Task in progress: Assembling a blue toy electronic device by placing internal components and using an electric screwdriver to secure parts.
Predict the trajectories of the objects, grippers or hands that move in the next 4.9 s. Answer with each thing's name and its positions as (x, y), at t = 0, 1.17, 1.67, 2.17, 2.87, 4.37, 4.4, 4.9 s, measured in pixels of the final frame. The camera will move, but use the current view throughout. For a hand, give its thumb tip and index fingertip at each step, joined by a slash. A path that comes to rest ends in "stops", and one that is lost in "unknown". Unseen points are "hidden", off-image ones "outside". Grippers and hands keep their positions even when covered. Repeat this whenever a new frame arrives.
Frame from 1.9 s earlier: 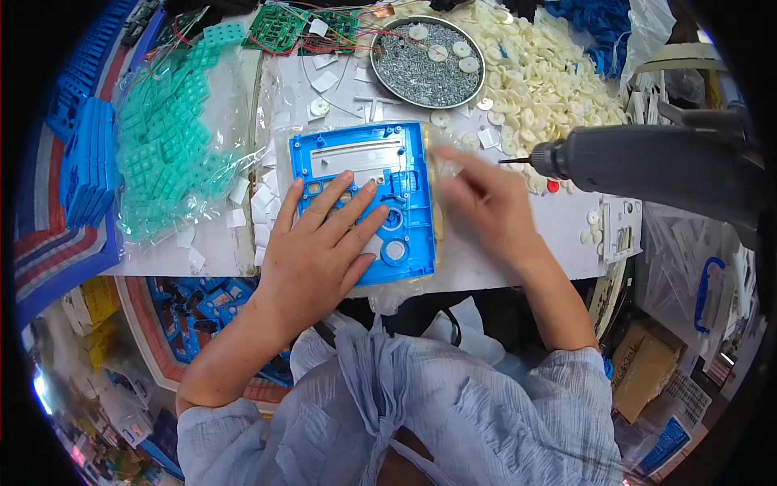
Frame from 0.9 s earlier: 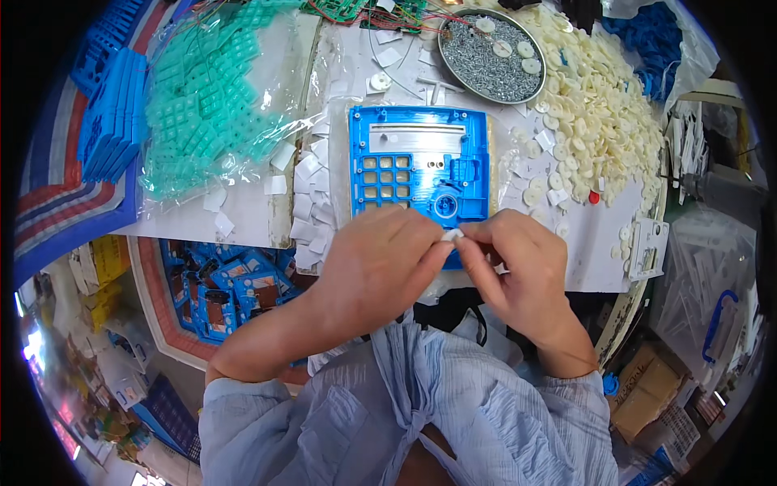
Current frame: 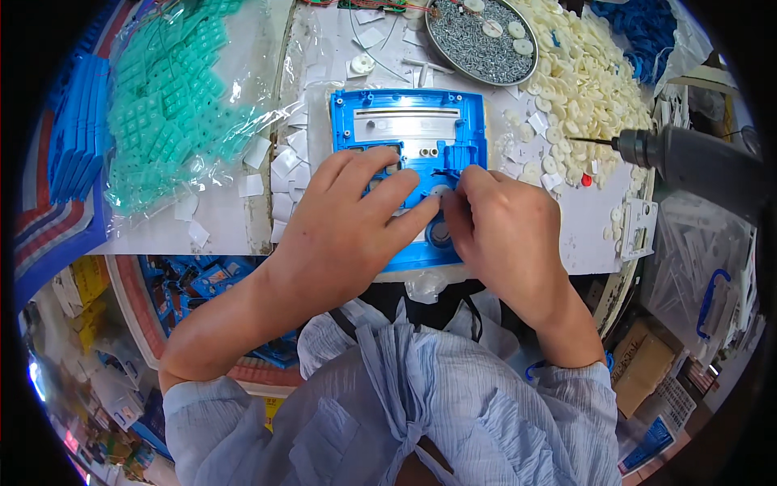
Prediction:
gray electric screwdriver: (698, 164) (698, 164) (698, 164) (681, 115) (708, 217) (660, 251) (658, 252) (660, 215)
left hand: (394, 234)/(430, 204) (394, 234)/(436, 207) (394, 232)/(433, 208) (488, 73)/(494, 58) (497, 213)/(506, 204) (412, 250)/(429, 209) (412, 248)/(429, 209) (422, 244)/(430, 226)
right hand: (455, 203)/(473, 204) (535, 203)/(551, 210) (650, 249)/(660, 242) unknown

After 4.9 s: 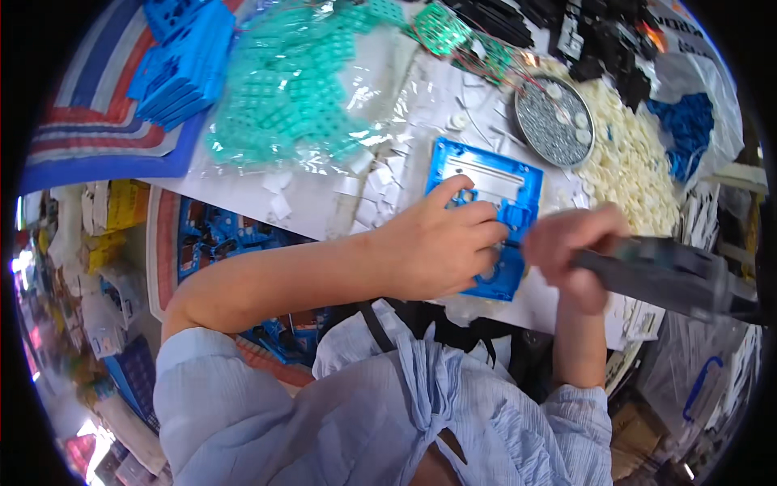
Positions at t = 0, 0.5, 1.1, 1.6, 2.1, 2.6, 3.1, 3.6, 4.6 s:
gray electric screwdriver: (649, 272) (706, 255) (727, 264) stops
green rubber keypad: hidden (340, 105) (415, 214) (476, 268) (453, 220) (455, 210) (436, 216) (446, 212) (458, 215)
brown-backed circuit board with wires: (439, 29) (439, 29) (439, 29) (439, 29) (439, 29) (439, 29) (439, 29) (439, 29) (514, 152)
left hand: (468, 276)/(479, 263) (332, 116)/(337, 99) (371, 235)/(381, 227) (422, 285)/(415, 266) (406, 255)/(421, 239) (409, 254)/(428, 237) (404, 257)/(418, 240) (410, 260)/(416, 240) (495, 122)/(539, 113)
right hand: (566, 281)/(576, 233) (691, 244)/(693, 196) (495, 270)/(538, 231) (484, 265)/(488, 238) (450, 212)/(453, 196) (455, 205)/(461, 174) (434, 313)/(442, 213) (448, 310)/(457, 219) (556, 98)/(519, 83)

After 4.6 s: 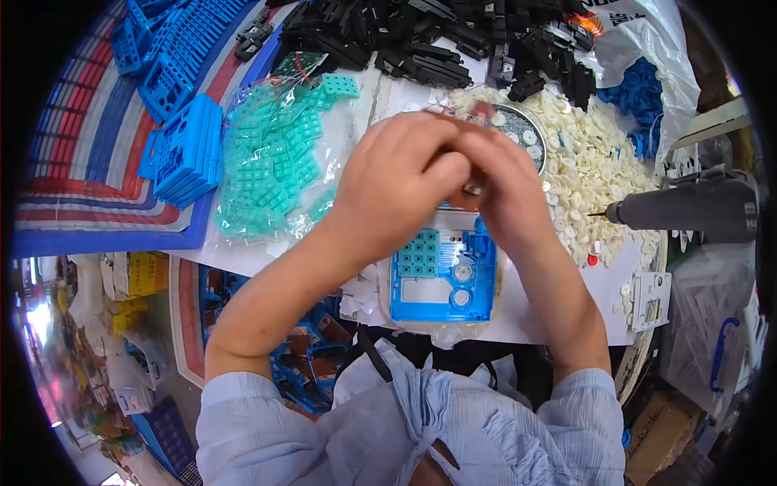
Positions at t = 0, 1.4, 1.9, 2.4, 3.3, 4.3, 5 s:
brown-backed circuit board with wires: (461, 188) (374, 193) (344, 201) (355, 247) (439, 321) (434, 256) (428, 252)
copper foil tab with white backing: hidden hidden (450, 181) hidden hidden (413, 304) (413, 304)
left hand: (427, 171)/(454, 154) (351, 201)/(366, 171) (310, 202)/(335, 179) (330, 256)/(341, 234) (416, 363)/(429, 340) (409, 331)/(416, 284) (417, 331)/(421, 277)
right hand: (473, 134)/(444, 130) (442, 165)/(448, 179) (449, 161)/(426, 170) (572, 258)/(520, 254) (450, 320)/(448, 308) (427, 244)/(431, 220) (430, 321)/(430, 254)

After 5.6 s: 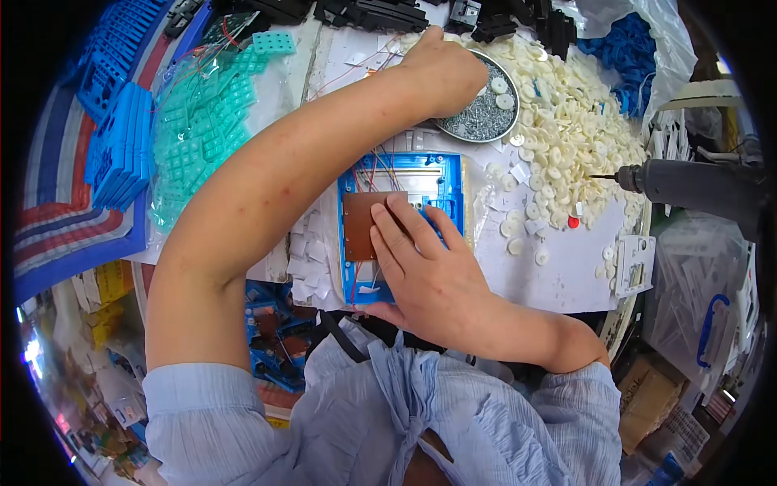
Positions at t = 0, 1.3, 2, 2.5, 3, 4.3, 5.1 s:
gray electric screwdriver: (698, 186) (649, 289) (660, 228) (635, 232) (573, 197) (547, 318) (527, 330)
left hand: (454, 87)/(454, 90) (450, 249)/(454, 240) (472, 74)/(471, 77) (442, 145)/(441, 139) (374, 285)/(369, 281) (337, 265)/(334, 257) (376, 283)/(358, 280)
right hand: (373, 308)/(380, 235) (655, 369)/(641, 256) (648, 252)/(630, 180) (550, 240)/(549, 173) (385, 214)/(425, 185) (381, 400)/(410, 303) (381, 383)/(403, 307)

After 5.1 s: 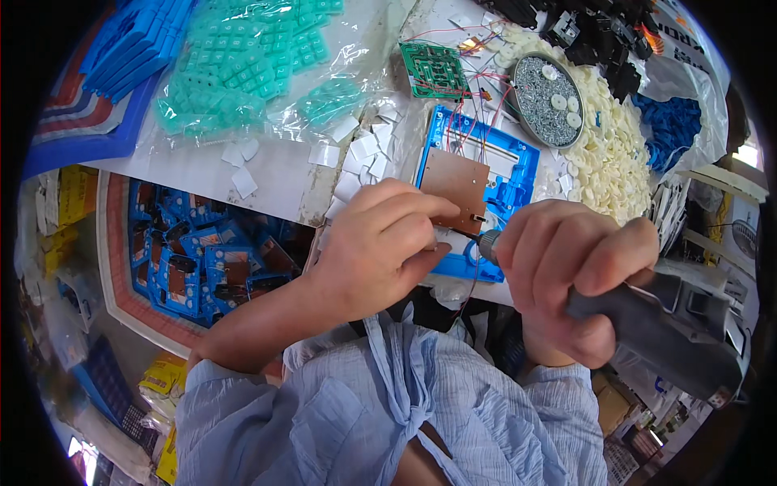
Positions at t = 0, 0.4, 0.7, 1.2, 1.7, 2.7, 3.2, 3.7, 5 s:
gray electric screwdriver: (637, 316) (639, 333) (640, 345) (639, 319) (593, 338) (620, 224) (626, 215) (693, 210) (693, 210)
copper foil tab with white backing: (428, 256) (428, 256) (428, 256) (428, 256) (428, 256) (428, 256) (428, 256) (524, 286) (436, 262)
left hand: (433, 249)/(428, 243) (443, 241)/(429, 251) (442, 246)/(428, 258) (422, 245)/(423, 238) (414, 243)/(425, 230) (421, 252)/(421, 223) (420, 271)/(406, 239) (378, 247)/(370, 248) (436, 278)/(437, 269)
right hand: (571, 355)/(596, 282) (597, 402)/(619, 317) (598, 420)/(620, 335) (589, 372)/(601, 283) (484, 319)/(521, 280) (547, 212)/(545, 167) (567, 214)/(556, 158) (524, 299)/(542, 275) (451, 274)/(463, 265)

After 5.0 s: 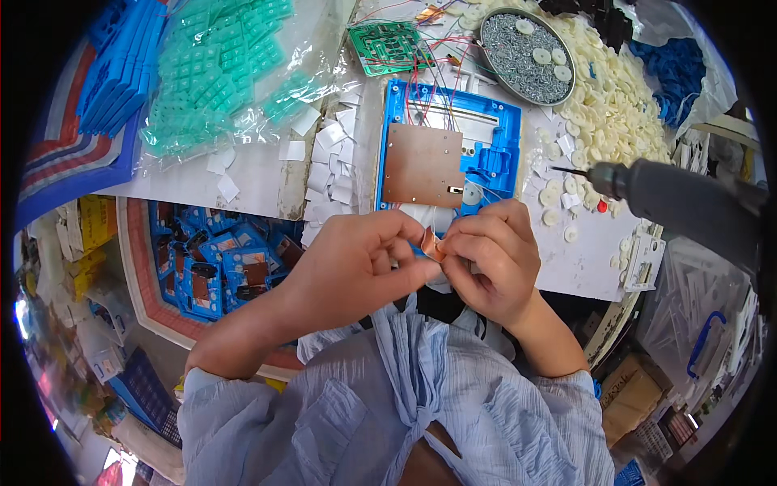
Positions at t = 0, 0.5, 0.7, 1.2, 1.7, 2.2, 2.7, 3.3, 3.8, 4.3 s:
copper foil tab with white backing: (432, 244) (420, 211) (424, 217) (422, 218) (421, 216) (422, 216) (423, 218) (429, 212) (427, 210) (432, 214)
left hand: (420, 261)/(422, 252) (401, 230)/(401, 220) (413, 233)/(408, 223) (402, 232)/(411, 218) (406, 227)/(411, 215) (400, 228)/(400, 217) (400, 228)/(402, 227) (423, 233)/(424, 224) (416, 227)/(420, 219) (407, 229)/(415, 216)
right hand: (441, 255)/(448, 244) (437, 217)/(435, 199) (436, 217)/(441, 210) (441, 216)/(445, 212) (437, 219)/(442, 214) (437, 214)/(444, 213) (437, 218)/(442, 212) (440, 233)/(442, 215) (435, 233)/(442, 220) (443, 234)/(450, 220)

